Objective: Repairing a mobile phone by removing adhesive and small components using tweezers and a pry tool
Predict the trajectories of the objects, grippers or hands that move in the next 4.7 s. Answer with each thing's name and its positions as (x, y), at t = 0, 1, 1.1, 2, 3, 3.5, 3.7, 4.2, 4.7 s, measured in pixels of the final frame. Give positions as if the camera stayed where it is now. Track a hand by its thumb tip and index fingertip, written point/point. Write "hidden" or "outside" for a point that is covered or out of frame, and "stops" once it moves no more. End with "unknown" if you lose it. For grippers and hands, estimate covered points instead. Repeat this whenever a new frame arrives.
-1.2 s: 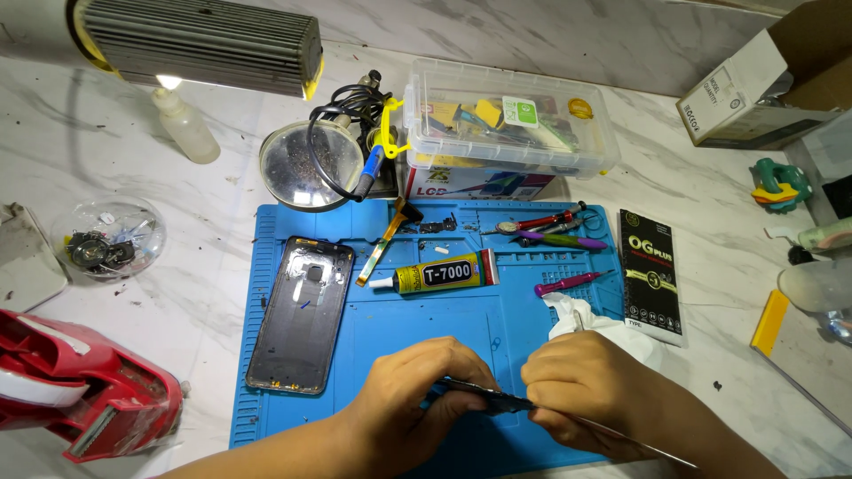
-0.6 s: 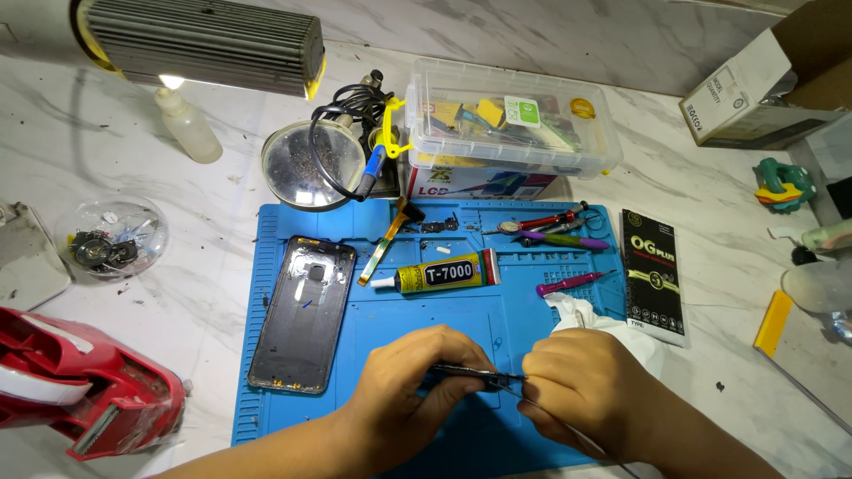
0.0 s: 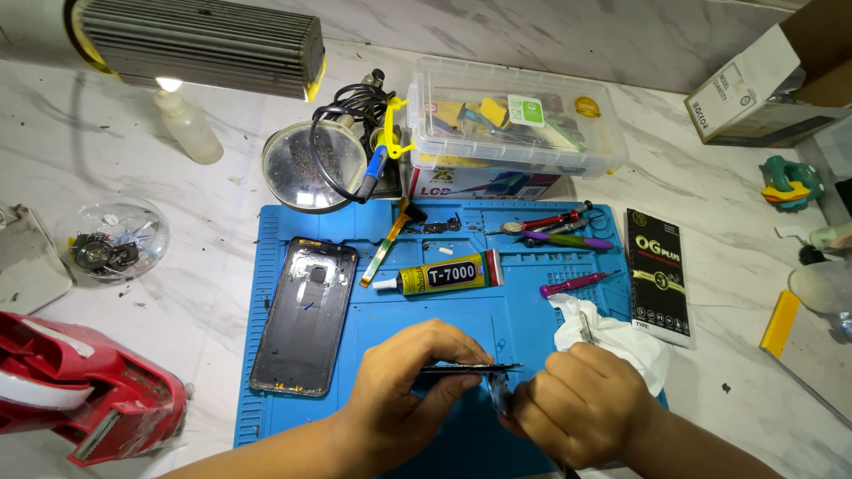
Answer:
cracked black phone screen: (466, 370) (467, 388) (470, 383) (475, 386) (474, 394) (463, 393) stops
flat metal pry tool: (564, 467) hidden hidden (609, 339) (615, 333) (594, 357) (598, 357) (601, 355) (605, 351)
left hand: (481, 372)/(478, 366) (462, 353)/(456, 318) (463, 377)/(468, 311) (466, 380)/(480, 316) (460, 350)/(475, 332) (456, 336)/(468, 332) (454, 336)/(464, 330) stops
right hand: (504, 410)/(529, 401) (493, 405)/(483, 408) (496, 394)/(491, 401) (577, 329)/(565, 327) (586, 333)/(573, 328) (564, 364)/(565, 367) (565, 360)/(567, 366) (562, 357)/(567, 365) (568, 359)/(575, 364)

